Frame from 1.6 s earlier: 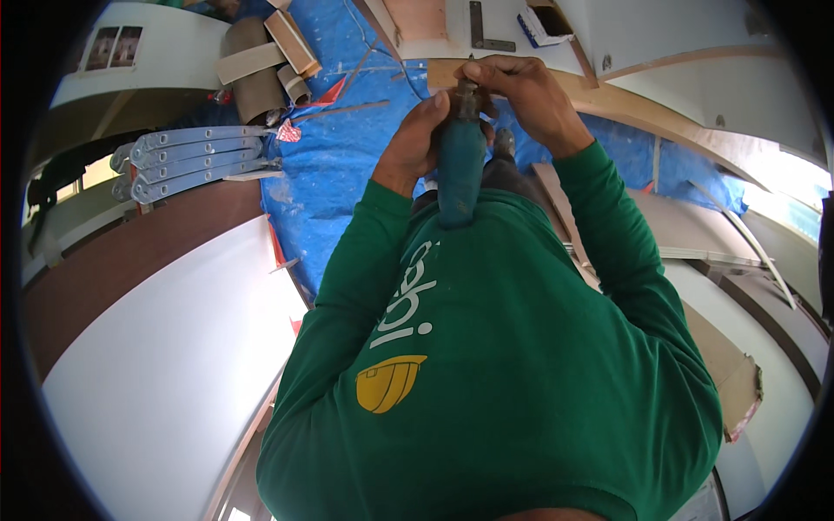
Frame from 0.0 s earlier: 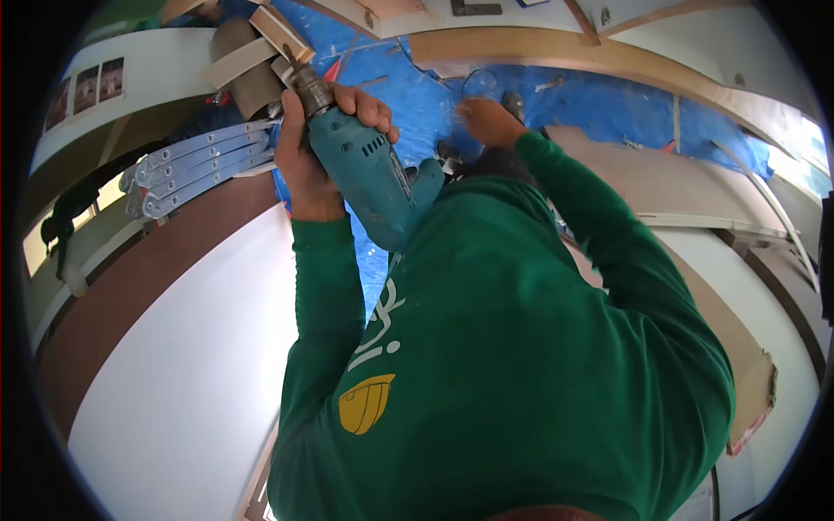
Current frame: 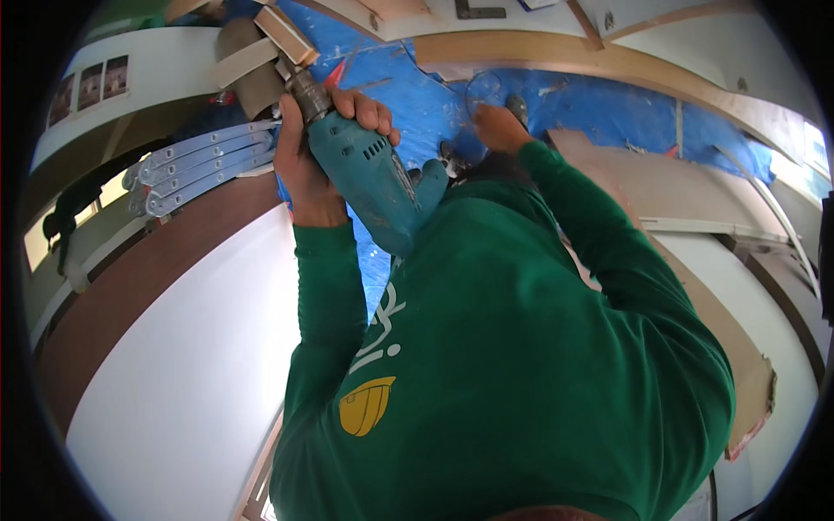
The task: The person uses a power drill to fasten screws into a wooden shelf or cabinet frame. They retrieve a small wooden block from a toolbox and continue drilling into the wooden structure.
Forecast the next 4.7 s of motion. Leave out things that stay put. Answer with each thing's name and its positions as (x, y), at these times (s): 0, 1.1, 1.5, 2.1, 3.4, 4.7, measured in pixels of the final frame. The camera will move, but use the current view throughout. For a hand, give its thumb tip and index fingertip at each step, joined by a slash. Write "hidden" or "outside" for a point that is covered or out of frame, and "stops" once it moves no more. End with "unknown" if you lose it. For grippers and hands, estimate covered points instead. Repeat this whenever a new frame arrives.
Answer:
teal power drill: (364, 169) (356, 185) (375, 189) (359, 193) (373, 197) (380, 236)
metal chuck key: hidden (449, 185) (414, 100) (358, 98) (375, 82) (368, 132)
left hand: (274, 108)/(343, 115) (284, 139)/(334, 135) (300, 129)/(363, 120) (261, 129)/(326, 123) (303, 91)/(417, 127) (308, 156)/(359, 135)
right hand: (471, 139)/(467, 125) (463, 194)/(463, 191) (431, 99)/(434, 89) (412, 103)/(375, 84) (422, 100)/(377, 93) (371, 125)/(411, 117)

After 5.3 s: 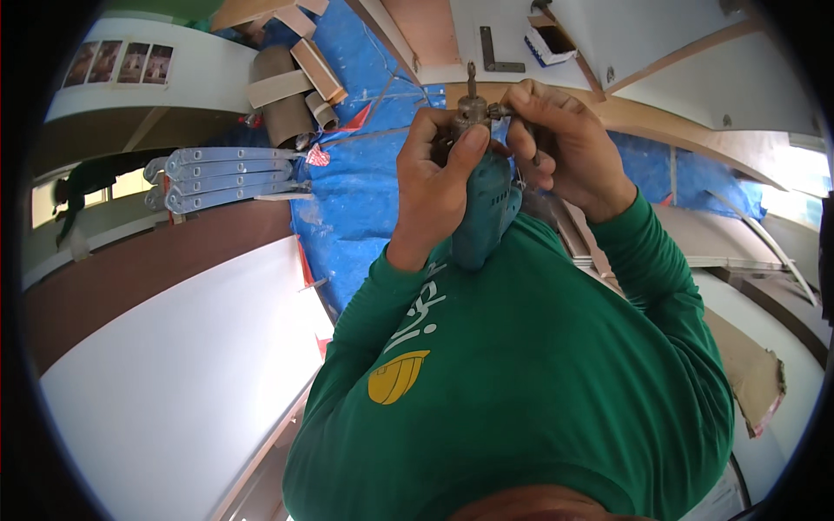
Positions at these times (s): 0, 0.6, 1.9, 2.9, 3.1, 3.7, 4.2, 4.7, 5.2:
teal power drill: (485, 199) (453, 188) (444, 189) (455, 176) (456, 176) (480, 185) (494, 196) (484, 193) (484, 184)
metal chuck key: (503, 112) (556, 155) (455, 122) (438, 83) (449, 93) (491, 99) (521, 110) (499, 89) (483, 88)
left hand: (481, 127)/(468, 119) (427, 123)/(431, 115) (415, 136)/(453, 109) (390, 102)/(455, 108) (403, 100)/(467, 106) (458, 96)/(517, 127) (477, 98)/(533, 130) (453, 97)/(493, 93) (456, 107)/(479, 117)
right hand: (519, 86)/(518, 114) (559, 165)/(558, 164) (481, 136)/(476, 114) (465, 92)/(449, 74) (481, 102)/(455, 88) (529, 122)/(503, 116) (544, 123)/(495, 115) (488, 99)/(497, 88) (490, 101)/(492, 94)

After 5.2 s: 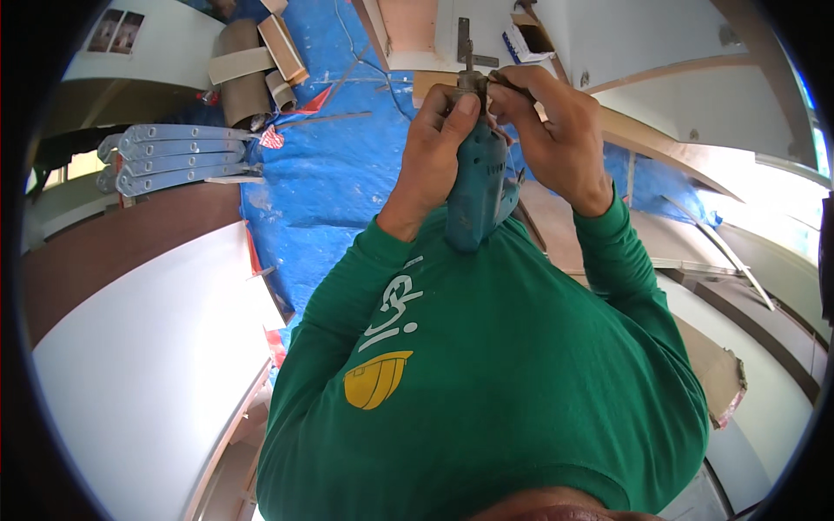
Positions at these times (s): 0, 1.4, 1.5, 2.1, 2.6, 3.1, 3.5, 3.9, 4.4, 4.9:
teal power drill: (477, 177) (485, 176) (489, 182) (462, 190) (450, 168) (465, 164) (478, 170) (481, 181) (459, 184) (456, 194)
metal chuck key: (495, 79) (519, 103) (525, 103) (490, 93) (510, 111) (483, 83) (500, 93) (502, 113) (465, 106) (465, 95)
left hand: (461, 94)/(477, 108) (494, 79)/(528, 111) (504, 84)/(530, 107) (455, 82)/(475, 98) (421, 83)/(449, 93) (428, 80)/(478, 89) (450, 80)/(500, 97) (480, 92)/(503, 108) (448, 94)/(471, 109) (444, 95)/(463, 101)
right hand: (501, 94)/(502, 87) (543, 122)/(535, 101) (541, 122)/(541, 101) (468, 98)/(487, 108) (507, 117)/(516, 107) (490, 96)/(496, 81) (521, 102)/(513, 83) (521, 116)/(517, 98) (461, 116)/(488, 113) (448, 107)/(474, 112)

